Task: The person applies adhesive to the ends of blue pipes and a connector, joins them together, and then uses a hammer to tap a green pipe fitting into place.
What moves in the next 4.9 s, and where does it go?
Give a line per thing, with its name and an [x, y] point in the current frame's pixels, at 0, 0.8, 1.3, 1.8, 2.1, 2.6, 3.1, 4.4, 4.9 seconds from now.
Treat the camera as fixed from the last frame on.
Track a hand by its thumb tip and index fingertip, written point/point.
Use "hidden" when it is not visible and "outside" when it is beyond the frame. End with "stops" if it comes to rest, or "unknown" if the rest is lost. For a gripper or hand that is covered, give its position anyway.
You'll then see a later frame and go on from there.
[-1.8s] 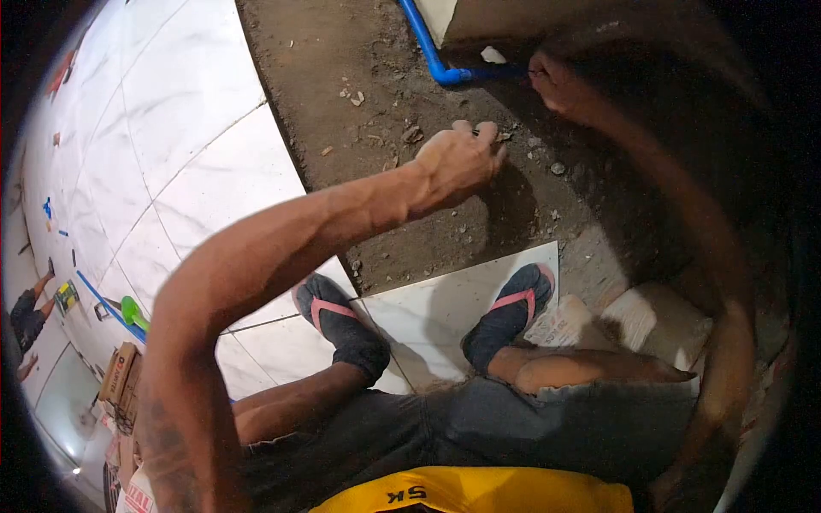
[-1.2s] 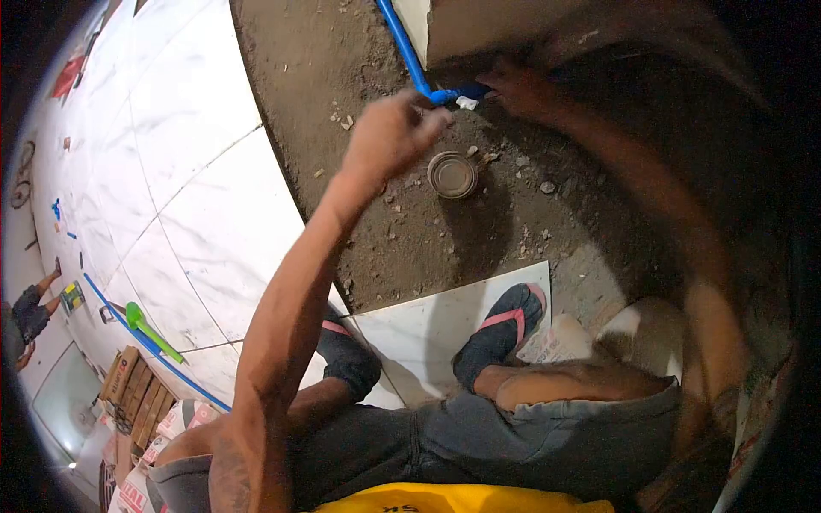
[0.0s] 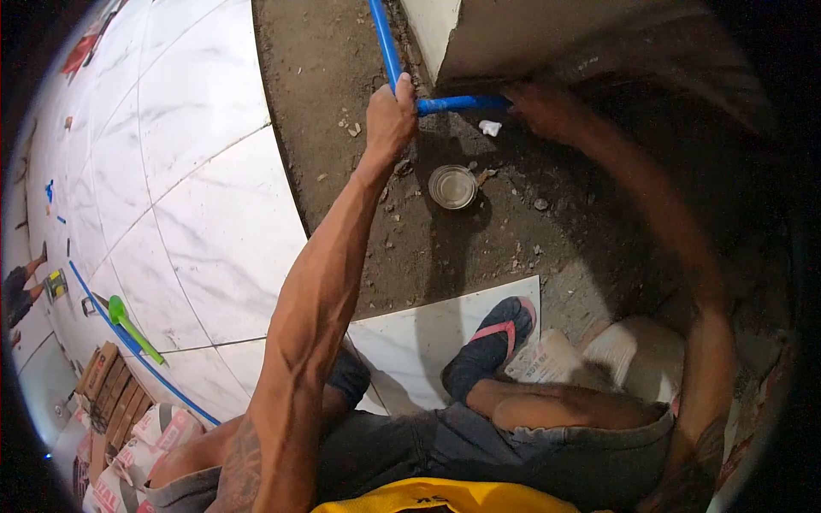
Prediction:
short straight blue pipe: [495, 103] [510, 139] [506, 132] [444, 90] [468, 85] [503, 104] [520, 115] [516, 118] [502, 118]
wire applicator with white swab: [496, 124] [513, 163] [513, 165] [455, 119] [474, 111] [508, 128] [526, 134] [522, 134] [508, 147]
long blue pipe with elbow: [387, 51] [407, 60] [408, 64] [394, 43] [396, 48] [420, 54] [413, 48] [406, 46] [401, 79]
left hand: [407, 74]/[404, 103] [423, 101]/[426, 105] [423, 105]/[427, 108] [412, 101]/[421, 104] [409, 99]/[416, 105] [424, 103]/[429, 107] [421, 104]/[425, 107] [428, 105]/[433, 107] [416, 117]/[420, 110]
right hand: [520, 110]/[504, 91] [531, 160]/[534, 150] [526, 170]/[528, 161] [467, 124]/[468, 107] [478, 108]/[479, 87] [527, 132]/[524, 110] [541, 135]/[541, 120] [536, 136]/[537, 114] [514, 159]/[525, 146]

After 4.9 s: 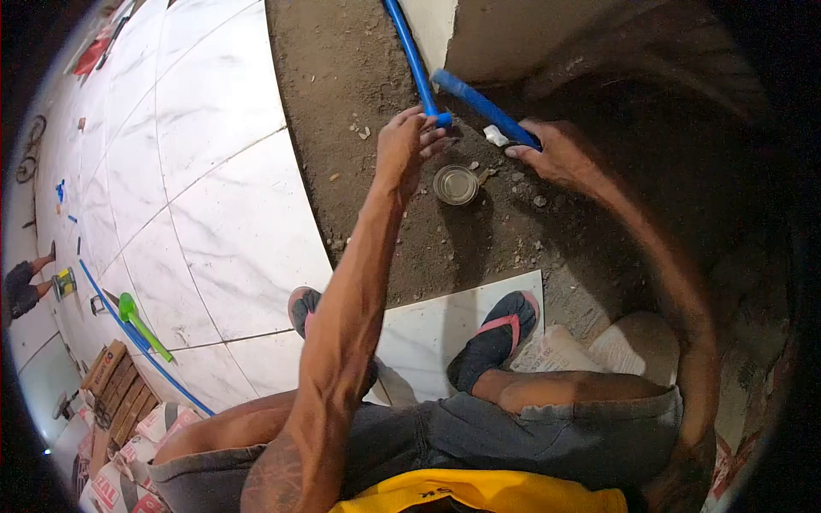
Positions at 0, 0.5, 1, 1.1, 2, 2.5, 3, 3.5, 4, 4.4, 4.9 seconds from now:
round metal can lid: [457, 185] [457, 185] [450, 182] [450, 180] [433, 301] [417, 324] stops
short straight blue pipe: [498, 117] [375, 121] [378, 193] [371, 190] [336, 139] [357, 151] [366, 161] [380, 177] stops
wire applicator with white swab: [503, 141] [456, 119] [436, 197] [437, 196] [436, 300] [422, 334] [485, 199] [460, 182] stops
left hand: [420, 118]/[424, 112] [346, 78]/[372, 79] [388, 149]/[391, 163] [381, 145]/[384, 157] [349, 78]/[356, 84] [379, 96]/[386, 99] [372, 117]/[382, 124] [398, 136]/[396, 148] [409, 135]/[407, 141] [401, 139]/[403, 150] [401, 144]/[403, 152]
right hand: [509, 151]/[518, 140] [457, 147]/[473, 127] [458, 206]/[455, 164] [457, 205]/[454, 166] [436, 321]/[427, 282] [435, 340]/[415, 309] [516, 213]/[511, 198] [477, 189]/[477, 184] [472, 186]/[472, 180] [481, 181]/[480, 177] [483, 189]/[482, 179]

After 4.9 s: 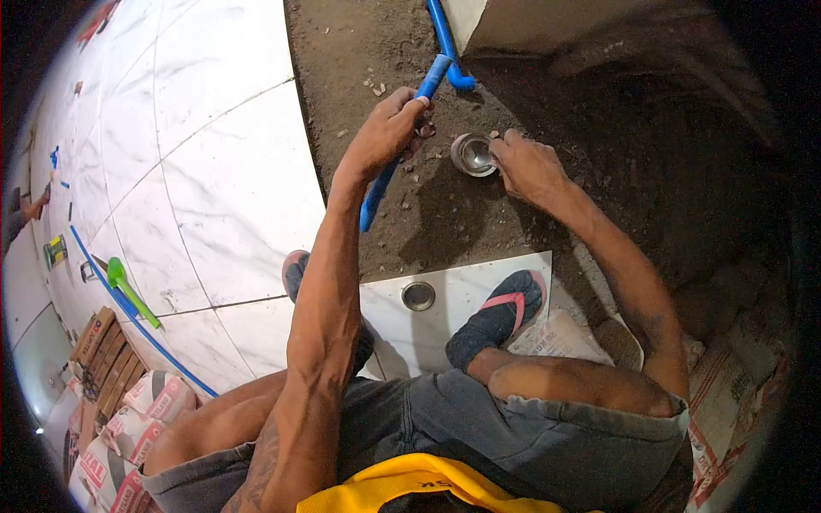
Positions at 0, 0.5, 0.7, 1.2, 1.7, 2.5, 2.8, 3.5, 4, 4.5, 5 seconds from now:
short straight blue pipe: [402, 141] [403, 141] [403, 143] [401, 142] [408, 152] [415, 148] [411, 141] [414, 161] [419, 161] [406, 151] [406, 132]
wire applicator with white swab: [484, 155] [488, 154] [495, 154] [511, 151] [519, 140] [510, 132] [506, 147] [509, 139] [510, 132] [509, 136] [510, 140]
left hand: [425, 101]/[426, 112] [426, 102]/[431, 111] [432, 104]/[434, 112] [456, 137]/[448, 138] [459, 149]/[444, 159] [464, 146]/[447, 155] [459, 137]/[445, 149] [456, 145]/[449, 155] [459, 151]/[449, 164] [464, 151]/[446, 154] [456, 131]/[438, 133]
right hand: [505, 160]/[505, 151] [512, 151]/[519, 148] [524, 153]/[528, 155] [536, 162]/[532, 165] [548, 154]/[542, 157] [539, 143]/[540, 146] [535, 154]/[534, 159] [539, 151]/[542, 152] [543, 141]/[546, 143] [540, 140]/[543, 141] [542, 149]/[545, 149]

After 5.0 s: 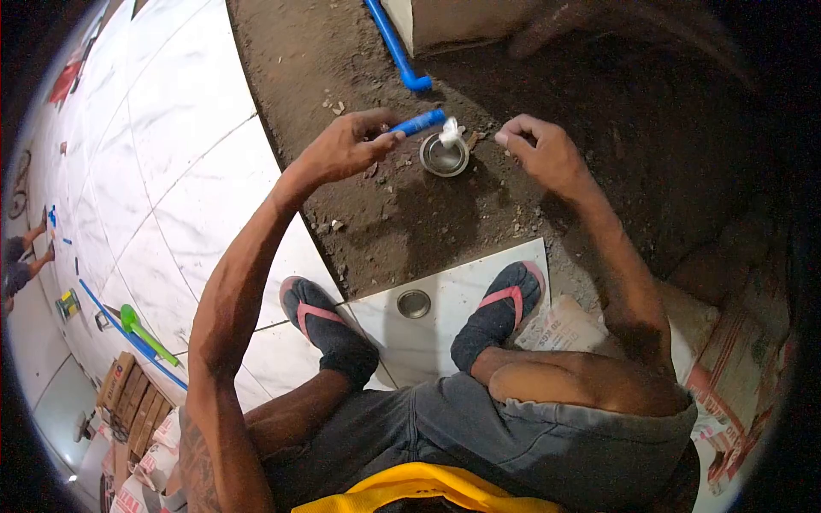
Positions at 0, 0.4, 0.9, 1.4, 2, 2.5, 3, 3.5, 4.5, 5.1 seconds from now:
short straight blue pipe: [359, 149] [365, 96] [389, 89] [388, 84] [395, 83] [365, 112] [250, 221] [250, 226] [317, 174] [317, 174]
wire applicator with white swab: [468, 133] [470, 80] [505, 90] [508, 89] [499, 79] [521, 93] [498, 88] [497, 95] [488, 87] [451, 69]
long blue pipe with elbow: [391, 42] [391, 42] [391, 42] [391, 42] [391, 42] [391, 42] [391, 42] [391, 42] [394, 26] [407, 6]
left hand: [406, 137]/[392, 142] [401, 87]/[391, 79] [405, 92]/[424, 77] [408, 85]/[414, 82] [411, 86]/[414, 69] [386, 109]/[365, 102] [268, 218]/[269, 203] [270, 222]/[270, 203] [417, 70]/[392, 74] [406, 45]/[396, 62]
right hand: [502, 136]/[507, 135] [497, 84]/[504, 83] [530, 96]/[535, 99] [535, 98]/[538, 101] [525, 91]/[527, 91] [544, 104]/[546, 106] [526, 100]/[530, 101] [526, 106]/[532, 105] [512, 97]/[516, 99] [481, 82]/[486, 77]

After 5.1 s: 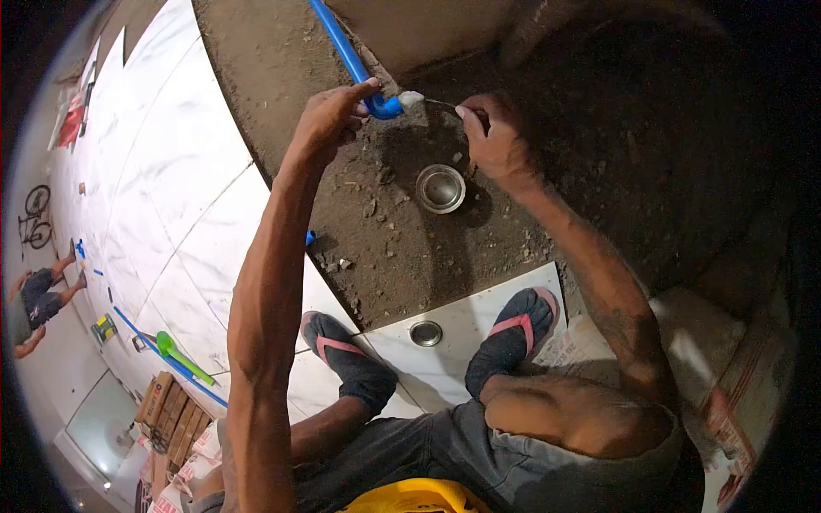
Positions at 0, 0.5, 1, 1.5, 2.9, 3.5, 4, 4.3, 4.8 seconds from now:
wire applicator with white swab: [428, 101] [420, 104] [417, 99] [405, 96] [391, 99] [394, 89] [393, 88] [393, 96] [440, 121]
long blue pipe with elbow: [348, 54] [345, 55] [343, 53] [332, 56] [320, 55] [326, 51] [328, 50] [328, 51] [324, 74]
left hand: [375, 83]/[370, 102] [370, 82]/[366, 102] [366, 79]/[357, 99] [351, 83]/[346, 106] [339, 84]/[334, 106] [347, 78]/[340, 102] [349, 75]/[342, 100] [349, 78]/[341, 102] [341, 92]/[332, 115]
right hand: [463, 111]/[469, 104] [446, 105]/[449, 97] [439, 99]/[446, 96] [433, 92]/[435, 88] [427, 107]/[416, 91] [410, 76]/[415, 75] [412, 83]/[419, 83] [402, 93]/[404, 90] [480, 113]/[479, 104]

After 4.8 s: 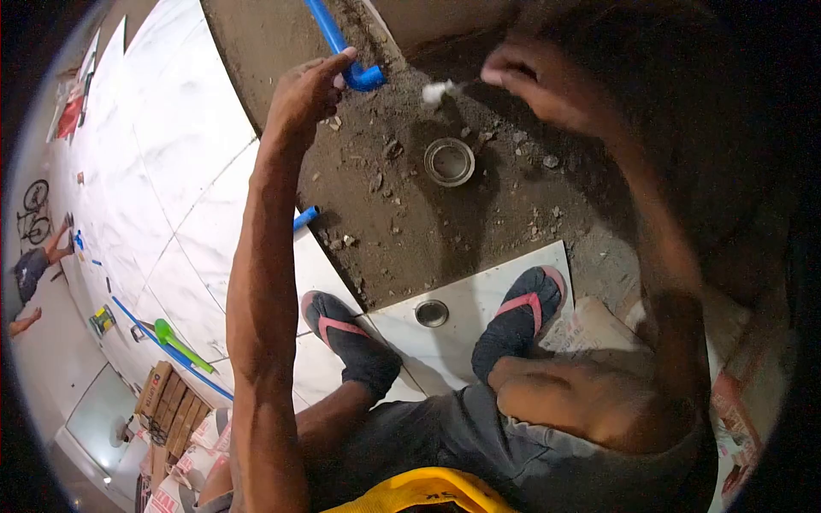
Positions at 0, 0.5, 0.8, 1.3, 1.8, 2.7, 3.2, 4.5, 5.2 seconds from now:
wire applicator with white swab: [453, 87] [449, 161] [455, 167] [455, 164] [469, 152] [434, 65] [421, 68] [409, 68] [407, 82]
long blue pipe with elbow: [336, 41] [346, 55] [352, 56] [344, 54] [344, 50] [331, 16] [336, 16] [332, 24] [339, 58]
left hand: [353, 59]/[343, 82] [358, 65]/[354, 82] [350, 75]/[357, 53] [358, 62]/[354, 83] [357, 61]/[351, 87] [356, 48]/[359, 70] [362, 49]/[354, 76] [347, 74]/[356, 60] [349, 66]/[349, 86]
right hand: [493, 80]/[492, 72] [466, 171]/[465, 161] [466, 165]/[468, 155] [478, 173]/[476, 162] [495, 147]/[498, 142] [467, 79]/[466, 88] [444, 69]/[442, 65] [426, 60]/[433, 60] [434, 76]/[441, 84]

